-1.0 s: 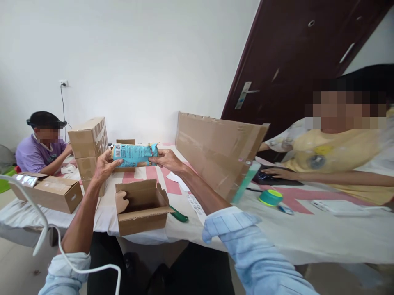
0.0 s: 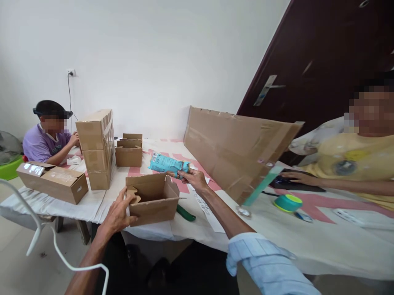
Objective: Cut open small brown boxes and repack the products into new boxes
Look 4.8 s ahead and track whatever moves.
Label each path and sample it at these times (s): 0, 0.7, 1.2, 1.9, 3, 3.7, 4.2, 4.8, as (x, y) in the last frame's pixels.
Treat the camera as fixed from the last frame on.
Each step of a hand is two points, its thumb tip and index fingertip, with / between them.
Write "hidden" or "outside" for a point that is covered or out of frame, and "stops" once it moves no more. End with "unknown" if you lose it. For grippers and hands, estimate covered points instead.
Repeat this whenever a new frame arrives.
light blue snack bag: (169, 166) (139, 159) hidden hidden hidden hidden hidden hidden
small brown cardboard box: (153, 199) (137, 175) (136, 164) (134, 162) (132, 158) stops
small taped brown cardboard box: (64, 184) (64, 184) (64, 184) (64, 184) (64, 184) (68, 184) (78, 189) (96, 195)
green utility knife: (186, 214) (186, 214) (186, 214) (179, 209) (182, 203) stops
left hand: (134, 220)/(137, 199) (114, 187)/(125, 176) (122, 173)/(120, 162) (140, 173)/(138, 173) (138, 184)/(140, 174) (87, 181)/(83, 172) (89, 194)/(88, 185) (87, 185)/(78, 182)
right hand: (175, 171)/(180, 174) (147, 166)/(149, 170) unknown

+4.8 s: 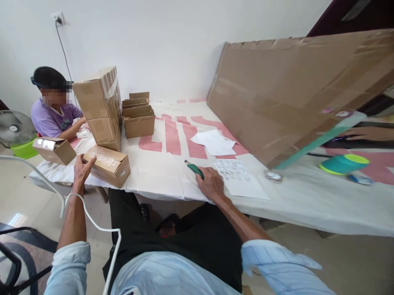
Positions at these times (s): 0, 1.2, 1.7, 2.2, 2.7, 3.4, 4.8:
small taped brown cardboard box: (107, 166) (157, 173) (162, 172) (163, 173) (168, 173) (172, 175) (139, 168)
green utility knife: (195, 169) (195, 170) (201, 174) (205, 171) stops
small white sticker: hidden (125, 173) (136, 170) (140, 170) (155, 166) (159, 166) hidden
left hand: (95, 157)/(86, 155) (140, 186)/(130, 158) (150, 188)/(135, 163) (152, 191)/(140, 162) (171, 189)/(153, 157) (175, 191)/(157, 156) (135, 181)/(122, 161)
right hand: (198, 174)/(196, 169) (198, 174)/(196, 169) (200, 176)/(197, 170) (203, 164)/(200, 162) (158, 167)/(157, 166) (160, 162)/(166, 168) (249, 174)/(252, 180)

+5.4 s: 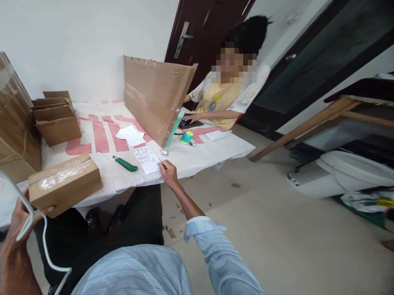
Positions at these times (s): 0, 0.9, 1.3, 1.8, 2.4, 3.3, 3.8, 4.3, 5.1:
small taped brown cardboard box: (66, 185) (66, 185) (66, 185) (67, 185) (75, 186) (78, 191) (79, 195) (81, 193) (84, 189)
green utility knife: (126, 164) (126, 164) (126, 164) (126, 164) (126, 164) (118, 172) (116, 171) (118, 171) (121, 170)
left hand: (59, 206)/(37, 186) (60, 207)/(40, 184) (61, 207)/(40, 184) (57, 205)/(36, 184) (60, 203)/(41, 181) (62, 210)/(46, 191) (61, 214)/(47, 193) (64, 210)/(51, 191) (65, 208)/(56, 186)
right hand: (159, 165)/(158, 168) (145, 165)/(144, 169) (144, 166)/(146, 172) (144, 165)/(144, 168) (145, 168)/(145, 170) (123, 174)/(122, 170) (122, 174)/(119, 174) unknown

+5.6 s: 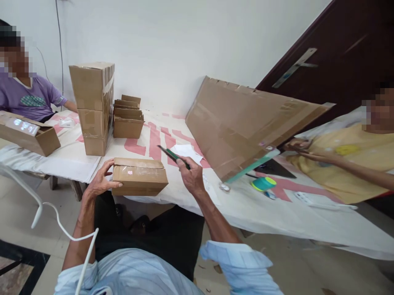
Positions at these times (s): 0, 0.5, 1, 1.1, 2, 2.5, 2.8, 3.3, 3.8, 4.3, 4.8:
green utility knife: (174, 157) (138, 161) (133, 160) (135, 159) (174, 172) hidden hidden hidden (179, 188) stops
left hand: (121, 184)/(120, 163) (123, 186)/(121, 164) (123, 186)/(121, 164) (123, 185)/(120, 164) (124, 183)/(119, 155) stops
right hand: (178, 162)/(174, 160) (141, 161)/(140, 164) (134, 159)/(138, 161) (136, 159)/(140, 160) (176, 175)/(174, 172) (158, 169)/(155, 164) (160, 179)/(158, 181) (155, 183)/(151, 185) (160, 173)/(164, 170) (150, 177)/(144, 167) (149, 176)/(144, 167)

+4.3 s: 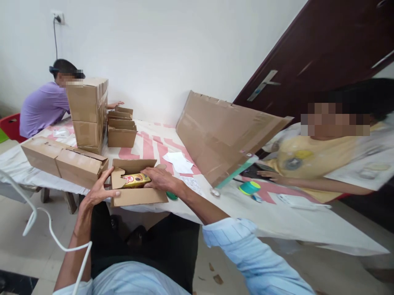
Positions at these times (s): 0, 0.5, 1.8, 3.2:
yellow snack carton: (135, 179) (135, 180) (149, 162) (137, 142)
left hand: (119, 192)/(114, 167) (119, 190)/(114, 167) (120, 178)/(115, 159) (132, 147)/(128, 139)
right hand: (145, 186)/(139, 176) (144, 184)/(139, 176) (159, 160)/(156, 152) (139, 152)/(139, 154)

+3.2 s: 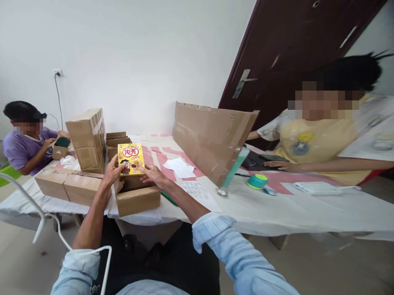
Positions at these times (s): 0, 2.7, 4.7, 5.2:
small taped brown cardboard box: (138, 195) (127, 170) hidden (121, 155)
left hand: (128, 163)/(125, 157) (136, 190)/(135, 181) unknown

